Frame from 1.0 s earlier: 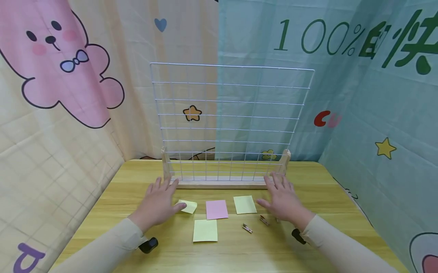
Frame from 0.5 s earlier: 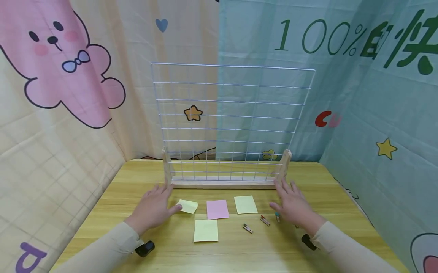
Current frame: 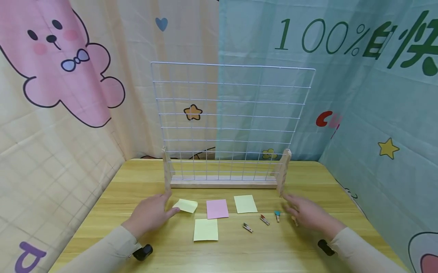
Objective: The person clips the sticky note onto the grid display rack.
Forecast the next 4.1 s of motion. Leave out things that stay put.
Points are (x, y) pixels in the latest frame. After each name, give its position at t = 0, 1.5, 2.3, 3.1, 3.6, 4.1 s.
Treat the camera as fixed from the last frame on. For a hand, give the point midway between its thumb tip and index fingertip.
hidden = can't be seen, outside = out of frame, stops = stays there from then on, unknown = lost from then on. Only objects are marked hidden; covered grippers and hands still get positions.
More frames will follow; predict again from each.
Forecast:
right hand: (284, 203) (290, 221) (292, 222) (294, 224) (293, 226) (292, 222)

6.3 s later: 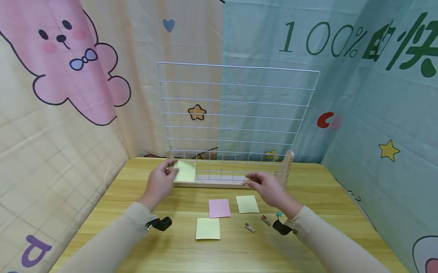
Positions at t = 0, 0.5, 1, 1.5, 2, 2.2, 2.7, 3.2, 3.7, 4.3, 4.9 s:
yellow sticky note: (185, 171) (181, 160) (181, 153) (179, 149) (183, 149) stops
small wooden clip with yellow decoration: (245, 182) (227, 168) (206, 154) (192, 141) (190, 140) stops
left hand: (176, 165) (172, 155) (172, 149) (169, 145) (172, 146) (173, 146) stops
right hand: (246, 182) (227, 168) (207, 153) (191, 142) (189, 139) stops

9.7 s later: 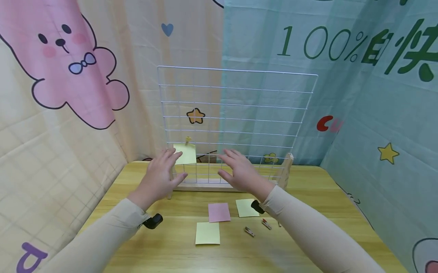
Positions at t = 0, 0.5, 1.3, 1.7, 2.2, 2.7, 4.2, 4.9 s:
left hand: (182, 164) (187, 173) (192, 187) (193, 192) (193, 200) (195, 211) (198, 231) (199, 237)
right hand: (216, 164) (228, 171) (250, 184) unknown

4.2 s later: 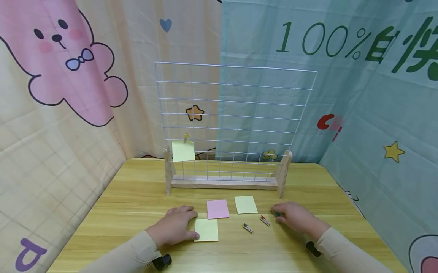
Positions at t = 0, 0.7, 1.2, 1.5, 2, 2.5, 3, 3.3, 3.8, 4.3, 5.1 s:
yellow sticky note: (206, 230) (206, 230) (206, 229) (206, 224) (206, 225) (207, 227) (206, 227) (204, 227) (202, 224) (199, 227) (201, 213)
small wooden clip with teal decoration: (277, 215) (279, 215) (279, 215) (279, 215) (279, 216) (280, 217) (279, 218) (279, 218) (280, 216) (279, 214) (271, 208)
left hand: (197, 228) (197, 234) (196, 233) (198, 230) (198, 229) (197, 224) (197, 223) (197, 220) (196, 217) (194, 216) (192, 204)

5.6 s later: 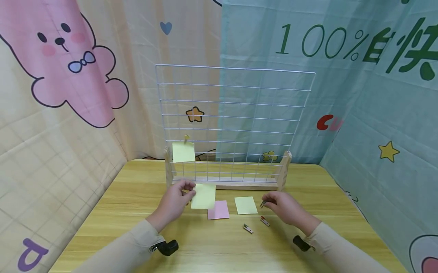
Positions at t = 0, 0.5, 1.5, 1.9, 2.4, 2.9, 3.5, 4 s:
yellow sticky note: (203, 196) (204, 181) (206, 160) (206, 156) (206, 153) stops
small wooden clip with teal decoration: (263, 203) (254, 193) (234, 166) (228, 159) (222, 149) (214, 142) (209, 139) (208, 140)
left hand: (194, 191) (195, 177) (196, 157) (196, 153) (197, 149) stops
right hand: (263, 205) (255, 195) (235, 168) (230, 159) (222, 149) (212, 142) (207, 139) (206, 139)

